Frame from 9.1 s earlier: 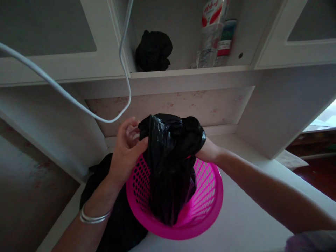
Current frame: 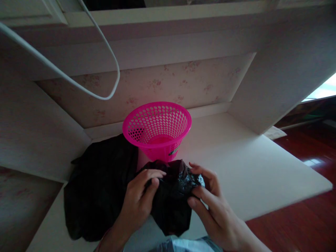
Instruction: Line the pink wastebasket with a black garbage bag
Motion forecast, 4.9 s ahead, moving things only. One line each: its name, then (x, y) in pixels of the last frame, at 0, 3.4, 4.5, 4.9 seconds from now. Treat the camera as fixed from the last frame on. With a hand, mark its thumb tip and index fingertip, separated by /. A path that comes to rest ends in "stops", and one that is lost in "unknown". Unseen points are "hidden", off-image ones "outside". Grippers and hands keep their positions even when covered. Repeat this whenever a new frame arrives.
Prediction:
filled black garbage bag: (172, 195) (235, 159) stops
empty black garbage bag: (98, 189) (106, 191) (111, 199) (112, 200)
left hand: (155, 174)/(162, 175) (116, 190)/(118, 189) (97, 207)/(105, 206) (152, 222)/(156, 200)
right hand: (192, 199)/(188, 201) (205, 172)/(201, 168) (141, 210)/(138, 179) (140, 211)/(134, 204)

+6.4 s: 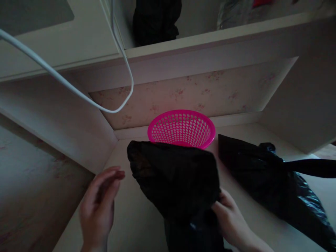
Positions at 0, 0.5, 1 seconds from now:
empty black garbage bag: (181, 189) (193, 189) (193, 197)
left hand: (118, 181)/(117, 170) (149, 183)/(148, 175) unknown

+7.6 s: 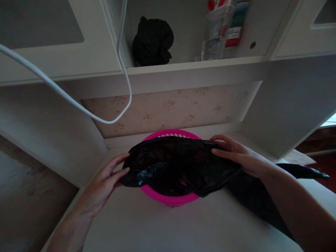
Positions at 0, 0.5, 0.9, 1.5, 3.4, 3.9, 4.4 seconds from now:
empty black garbage bag: (176, 167) (178, 165) (174, 178) (174, 175) (175, 188) (172, 180) (172, 177)
pink plastic wastebasket: (171, 175) (171, 175) (171, 175) (170, 149) hidden hidden hidden
left hand: (130, 167)/(128, 155) (123, 174)/(124, 170) (106, 181)/(107, 167) (116, 165)/(121, 163) (125, 171)/(122, 166) (177, 244)/(187, 200) (138, 198)/(159, 201)
right hand: (212, 148)/(209, 143) (233, 156)/(223, 151) (236, 159)/(233, 141) (223, 151)/(218, 143) (198, 133)/(195, 134) (214, 244)/(179, 189) (207, 206)/(203, 203)

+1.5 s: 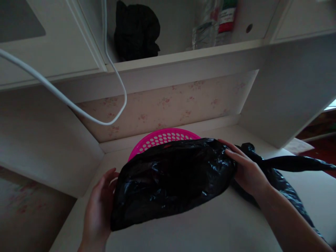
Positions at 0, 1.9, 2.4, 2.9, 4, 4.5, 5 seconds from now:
empty black garbage bag: (173, 178) (176, 190) (170, 184) (170, 181) (173, 182) (172, 186) (163, 183)
left hand: (108, 174)/(116, 170) (120, 179)/(117, 173) outside/(188, 207) (135, 208)/(158, 209) outside/(191, 215) (138, 217)/(150, 230) (165, 234)/(177, 223)
right hand: (223, 149)/(218, 139) (196, 131)/(193, 132) outside/(178, 194) (211, 211)/(205, 208) outside/(178, 212) unknown

